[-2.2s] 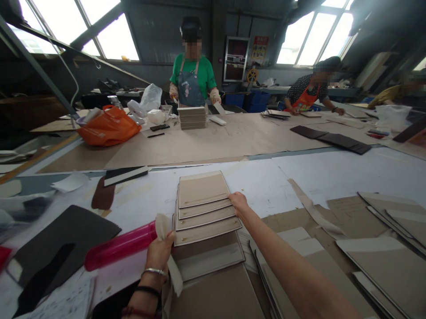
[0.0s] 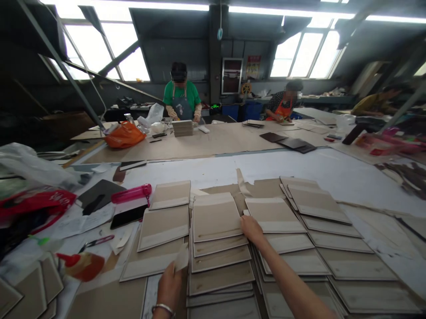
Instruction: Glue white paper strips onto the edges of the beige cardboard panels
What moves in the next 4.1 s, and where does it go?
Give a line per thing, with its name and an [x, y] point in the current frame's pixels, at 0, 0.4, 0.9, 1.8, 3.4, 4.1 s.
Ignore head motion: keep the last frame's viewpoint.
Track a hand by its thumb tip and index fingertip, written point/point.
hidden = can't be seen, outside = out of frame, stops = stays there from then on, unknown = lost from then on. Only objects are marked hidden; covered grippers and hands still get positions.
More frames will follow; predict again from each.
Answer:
stack of beige cardboard panels: [218, 239] [217, 231] [217, 237] [215, 231] stops
bundle of white paper strips: [181, 260] [194, 225] [187, 221] [184, 232] outside [178, 283]
left hand: [179, 265]/[186, 263] [190, 230]/[195, 232] [187, 226]/[190, 228] [191, 235]/[192, 238] outside [185, 284]/[186, 298]
right hand: [242, 219]/[241, 223] [239, 212]/[238, 217] [236, 210]/[236, 215] [226, 221]/[224, 222] unknown

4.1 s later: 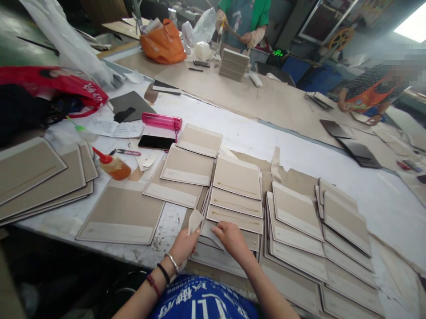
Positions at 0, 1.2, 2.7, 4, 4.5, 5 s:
bundle of white paper strips: [194, 224] [200, 217] stops
white paper strip: [217, 237] [226, 237] [236, 236] stops
left hand: [201, 228]/[199, 239] [206, 227]/[202, 233] stops
right hand: [213, 229]/[216, 235] [219, 242]/[222, 241] [251, 243]/[252, 245] stops

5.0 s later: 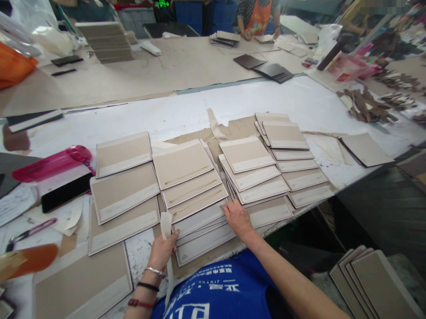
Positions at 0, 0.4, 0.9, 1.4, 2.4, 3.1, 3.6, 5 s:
bundle of white paper strips: [166, 228] [164, 229] [165, 228] [166, 227] [168, 226] [163, 240] [174, 243] [178, 247]
left hand: [178, 230]/[174, 243] [177, 231]/[174, 242] [178, 231]/[174, 242] [179, 228]/[173, 241] [179, 228]/[177, 235] [171, 237]/[179, 242] [184, 243]/[193, 244] [172, 249]/[179, 240]
right hand: [223, 207]/[227, 209] [221, 217]/[220, 209] [192, 253]/[187, 229] [190, 254]/[186, 229] [189, 256]/[185, 230] [190, 237]/[189, 231] [180, 229]/[187, 240] [185, 206]/[195, 208]

